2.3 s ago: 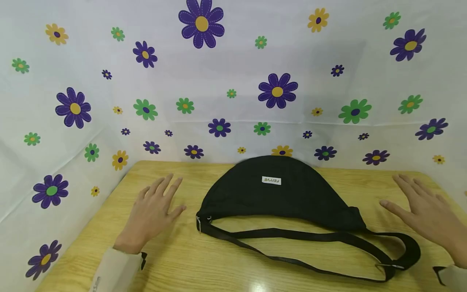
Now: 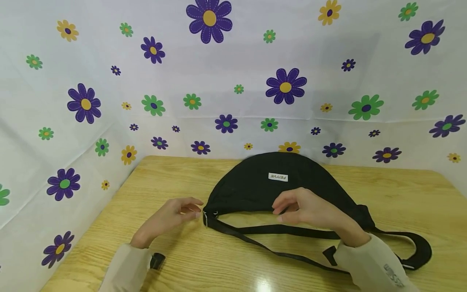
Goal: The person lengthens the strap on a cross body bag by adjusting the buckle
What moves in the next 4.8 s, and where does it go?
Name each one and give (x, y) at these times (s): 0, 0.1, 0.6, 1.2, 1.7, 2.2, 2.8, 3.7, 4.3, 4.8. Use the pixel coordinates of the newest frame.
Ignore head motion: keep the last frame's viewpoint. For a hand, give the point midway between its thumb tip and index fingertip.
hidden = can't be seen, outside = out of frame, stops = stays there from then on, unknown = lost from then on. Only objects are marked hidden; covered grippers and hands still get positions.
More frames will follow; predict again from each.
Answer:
left hand: (205, 206) (205, 206) (205, 209) (207, 212) (210, 214) (211, 214) (211, 207) (219, 209) (220, 204) (223, 206)
right hand: (274, 212) (271, 214) (253, 227) (243, 228) (239, 229) (243, 219) (234, 214) (226, 210) (230, 208) (225, 207)

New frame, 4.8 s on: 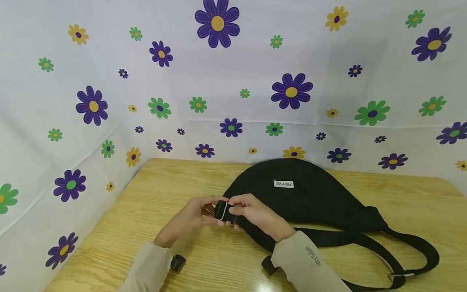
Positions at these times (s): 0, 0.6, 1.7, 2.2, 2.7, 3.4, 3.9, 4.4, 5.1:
right hand: (229, 210) (238, 213) (234, 211) (241, 213) (234, 211) (246, 212) (232, 207) (245, 211) (236, 205)

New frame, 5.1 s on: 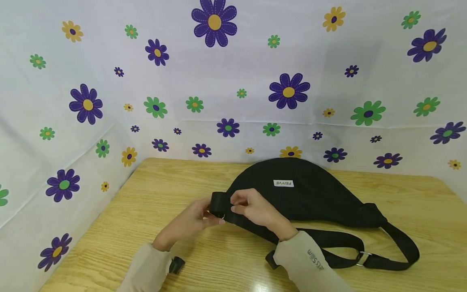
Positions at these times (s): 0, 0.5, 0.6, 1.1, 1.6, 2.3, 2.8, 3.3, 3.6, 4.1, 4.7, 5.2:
right hand: (233, 205) (242, 210) (246, 212) (242, 208) (234, 204) (225, 210) (221, 210) (222, 209) (223, 207) (237, 201) (254, 202) (265, 201)

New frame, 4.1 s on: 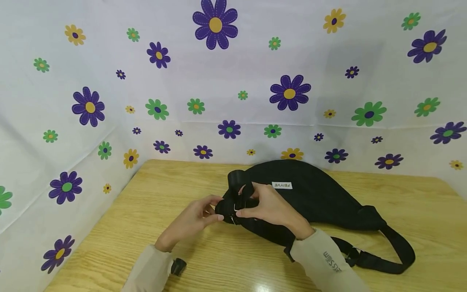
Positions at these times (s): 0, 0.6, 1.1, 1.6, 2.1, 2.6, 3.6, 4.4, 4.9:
left hand: (226, 206) (224, 206) (222, 206) (220, 206) (220, 206) (220, 206) (217, 206) (275, 201) (299, 209)
right hand: (239, 202) (255, 203) (267, 202) (273, 205) (283, 207) (292, 207) (309, 210) (305, 210) (304, 210)

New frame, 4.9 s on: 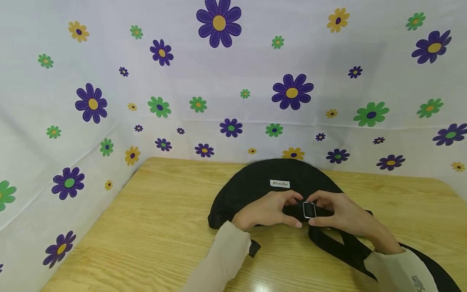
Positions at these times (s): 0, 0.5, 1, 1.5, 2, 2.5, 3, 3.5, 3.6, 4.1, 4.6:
left hand: (300, 208) (305, 214) (304, 213) (306, 208) (311, 206) (308, 197) (307, 196) (315, 204) (313, 203) (305, 197) (314, 206)
right hand: (305, 209) (306, 210) (311, 212) (317, 212) (315, 209) stops

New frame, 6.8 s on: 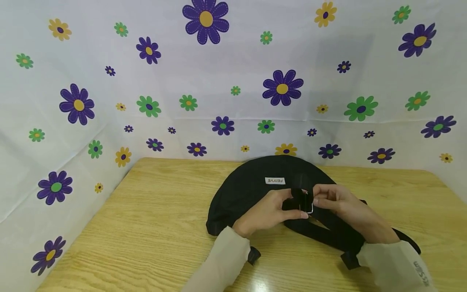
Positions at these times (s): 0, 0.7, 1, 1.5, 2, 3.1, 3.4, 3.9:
left hand: (307, 203) (303, 198) (302, 195) (299, 199) (301, 201) (269, 202) (269, 205) (295, 203)
right hand: (310, 200) (306, 195) (299, 196) (298, 196) (306, 200) (337, 211) (339, 212) (334, 208)

